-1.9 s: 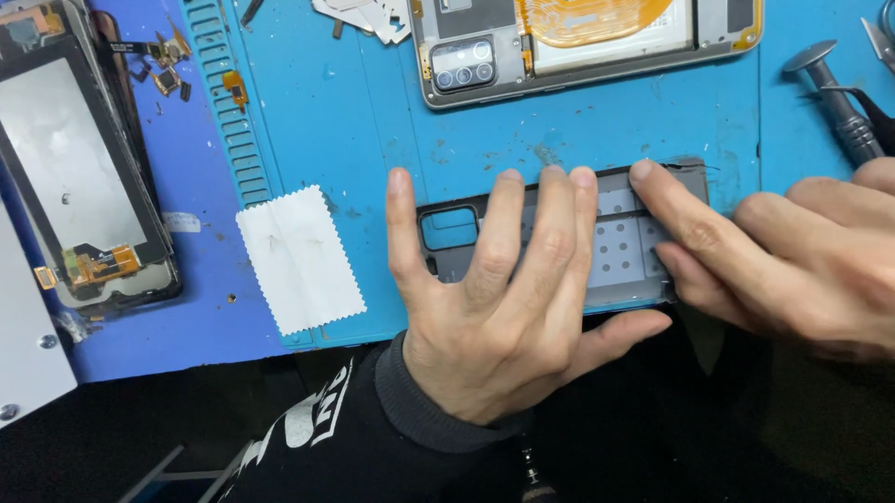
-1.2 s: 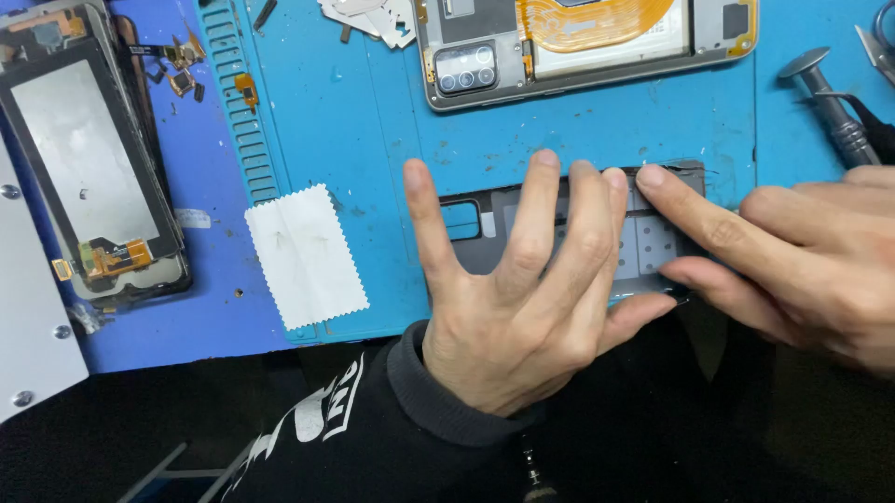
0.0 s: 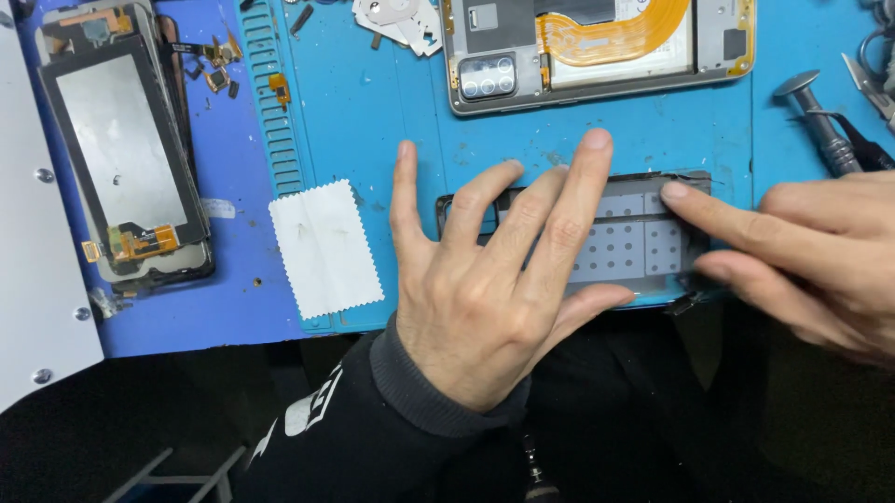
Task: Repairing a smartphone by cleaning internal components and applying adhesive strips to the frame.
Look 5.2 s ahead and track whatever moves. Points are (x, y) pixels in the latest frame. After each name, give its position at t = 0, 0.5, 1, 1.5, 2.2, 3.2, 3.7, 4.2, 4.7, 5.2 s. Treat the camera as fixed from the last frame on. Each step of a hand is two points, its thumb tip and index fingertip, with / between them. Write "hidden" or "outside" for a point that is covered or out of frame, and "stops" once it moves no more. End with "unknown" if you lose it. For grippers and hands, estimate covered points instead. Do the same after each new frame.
white phone back cover with gray inside: (590, 245) (609, 223) (607, 251) (645, 192) (658, 181) (596, 228) (602, 224) (610, 229) (658, 199) (682, 211)
left hand: (625, 298)/(602, 143) (616, 285)/(602, 148) (590, 313)/(589, 156) (497, 260)/(505, 214) (497, 249)/(500, 228) (579, 298)/(580, 274) (586, 299)/(585, 282) (606, 305)/(588, 281) (595, 308)/(580, 292) (579, 253)/(559, 199)
right hand: (704, 257)/(679, 184) (822, 286)/(795, 256) (708, 209)/(713, 131) (831, 197)/(832, 151) (864, 197)/(834, 173) unknown

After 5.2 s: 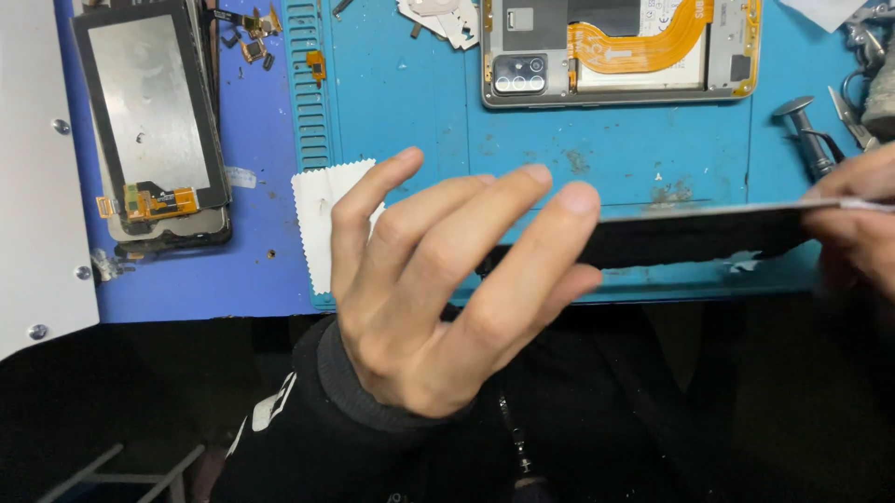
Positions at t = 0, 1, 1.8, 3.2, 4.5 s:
white phone back cover with gray inside: (657, 235) (593, 238) (575, 219) (577, 227) (575, 228)
thin black adhesive strip: hidden (617, 177) (617, 177) (617, 180) (594, 202)
left hand: (583, 261)/(575, 208) (567, 272)/(553, 222) (567, 272)/(539, 240) (561, 285)/(536, 263) (552, 278)/(531, 263)
right hand: (851, 195)/(837, 205) (692, 202)/(687, 183) (716, 190)/(734, 200) (659, 208)/(686, 180) (638, 251)/(647, 226)

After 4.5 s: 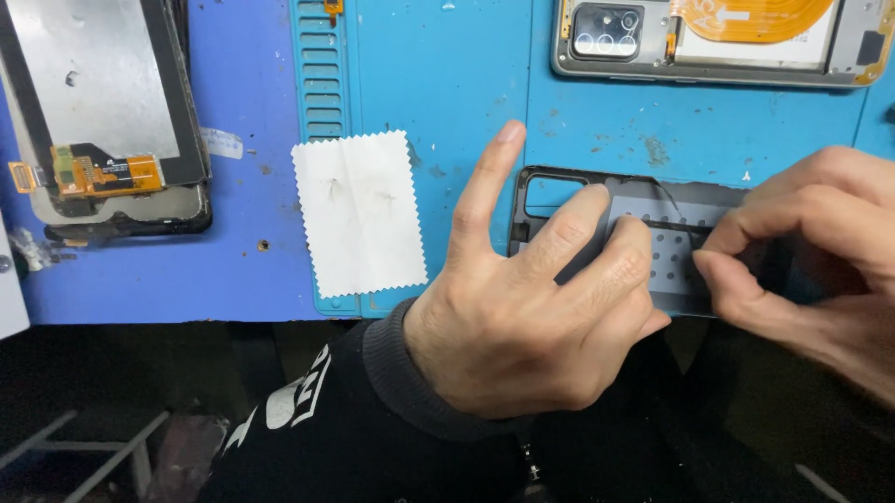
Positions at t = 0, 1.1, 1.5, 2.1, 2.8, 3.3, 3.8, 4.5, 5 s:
thin black adhesive strip: (678, 214) (855, 230) (893, 346) (806, 373) (746, 313) (672, 184) (673, 186) (669, 184) (660, 174)
left hand: (629, 311)/(598, 287) (717, 321)/(720, 303) (779, 394)/(735, 376) (618, 410)/(674, 390) (688, 333)/(667, 317) (662, 298)/(614, 201) (661, 318)/(598, 207) (661, 321)/(595, 213) (665, 329)/(609, 192)
right hand: (703, 267)/(724, 242) (833, 290)/(798, 244) (781, 346)/(794, 301) (757, 331)/(820, 323) (741, 303)/(764, 268) (701, 207)/(722, 185) (702, 207)/(724, 182) (710, 200)/(729, 184) (701, 201)/(721, 183)

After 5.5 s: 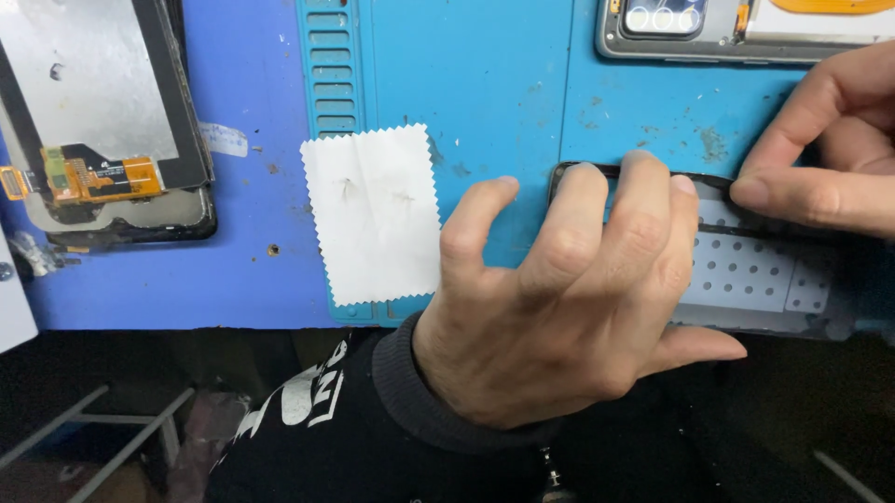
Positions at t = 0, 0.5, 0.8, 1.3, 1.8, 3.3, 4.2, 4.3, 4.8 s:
white phone back cover with gray inside: (703, 254) (703, 259) (693, 262) (684, 258) (686, 259) (721, 271) (723, 249) (718, 254) (703, 232)
thin black adhesive strip: (716, 180) (715, 185) (706, 189) (701, 184) (700, 183) hidden (805, 161) stops
left hand: (709, 346)/(648, 199) (702, 352)/(635, 200) (683, 344)/(628, 197) (656, 332)/(604, 195) (642, 327)/(604, 200) (731, 381)/(657, 196) (679, 345)/(659, 206) (683, 347)/(663, 205) (763, 329)/(695, 167)
right hand: (755, 203)/(781, 180) (737, 210)/(776, 190) (734, 209)/(766, 192) (738, 203)/(785, 200) (734, 201)/(778, 192) (728, 189)/(760, 182) (843, 210)/(846, 164) (852, 223)/(858, 161) (715, 360)/(739, 200)

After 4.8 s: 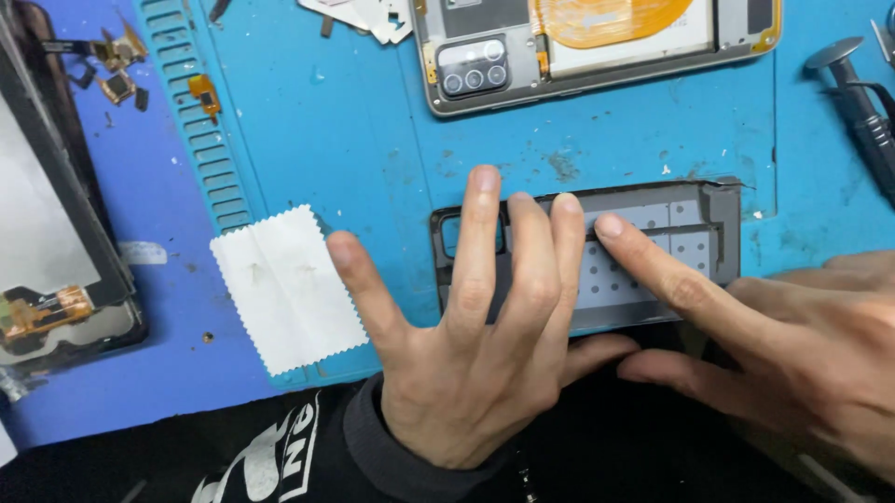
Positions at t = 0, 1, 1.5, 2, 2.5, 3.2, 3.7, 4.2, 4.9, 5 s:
white phone back cover with gray inside: (590, 257) (597, 247) (600, 248) (603, 250) (608, 259) (609, 272) (605, 274) (603, 274) (621, 275) (625, 278)
left hand: (643, 341)/(558, 206) (649, 322)/(562, 194) (643, 328)/(566, 194) (640, 329)/(564, 198) (653, 338)/(570, 197) (650, 358)/(572, 205) (644, 351)/(561, 209) (637, 348)/(563, 212) (618, 376)/(549, 223) (576, 348)/(527, 220)
right hand: (646, 368)/(620, 220) (675, 348)/(672, 213) (665, 320)/(671, 199) (678, 336)/(680, 206) (713, 308)/(699, 190) (720, 268)/(694, 177) (668, 292)/(647, 181) (793, 189)/(770, 135) (717, 306)/(782, 166) (719, 304)/(806, 169)

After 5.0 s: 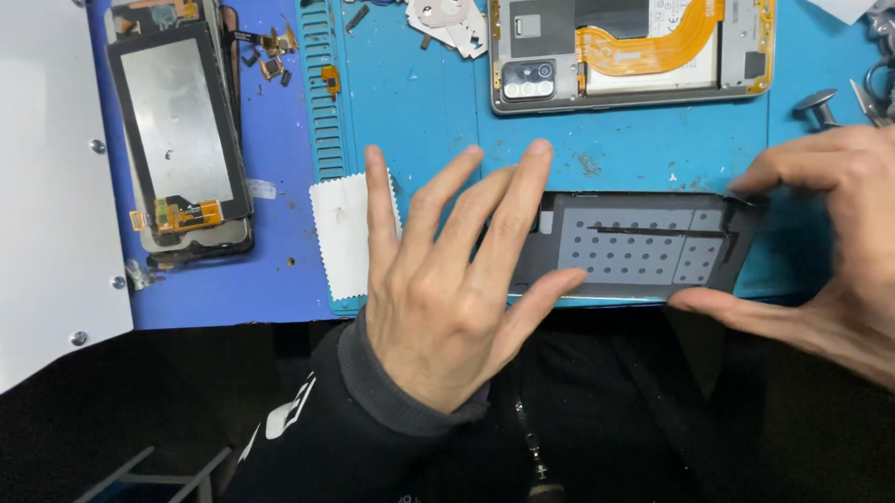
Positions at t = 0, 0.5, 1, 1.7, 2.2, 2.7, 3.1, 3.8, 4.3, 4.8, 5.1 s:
white phone back cover with gray inside: (615, 246) (642, 213) (649, 174) (650, 181) (651, 182) (658, 201) (676, 227) (595, 202) (563, 208) (577, 223) (573, 230)
left hand: (571, 280)/(541, 165) (520, 269)/(549, 236) (509, 256)/(547, 255) (502, 256)/(535, 262) (502, 254)/(530, 270) (534, 264)/(543, 270) (550, 241)/(516, 165) (553, 261)/(545, 179) (614, 285)/(601, 205) (634, 250)/(633, 188) (629, 277)/(626, 205)
right hand: (697, 290)/(755, 171) (765, 234)/(753, 190) (833, 191)/(832, 231) (808, 253)/(804, 214) (819, 243)/(807, 219) (839, 220)/(827, 213) (807, 219)/(798, 194) (753, 209)/(775, 136) (739, 207)/(741, 150) (752, 205)/(756, 137) (735, 221)/(734, 145)

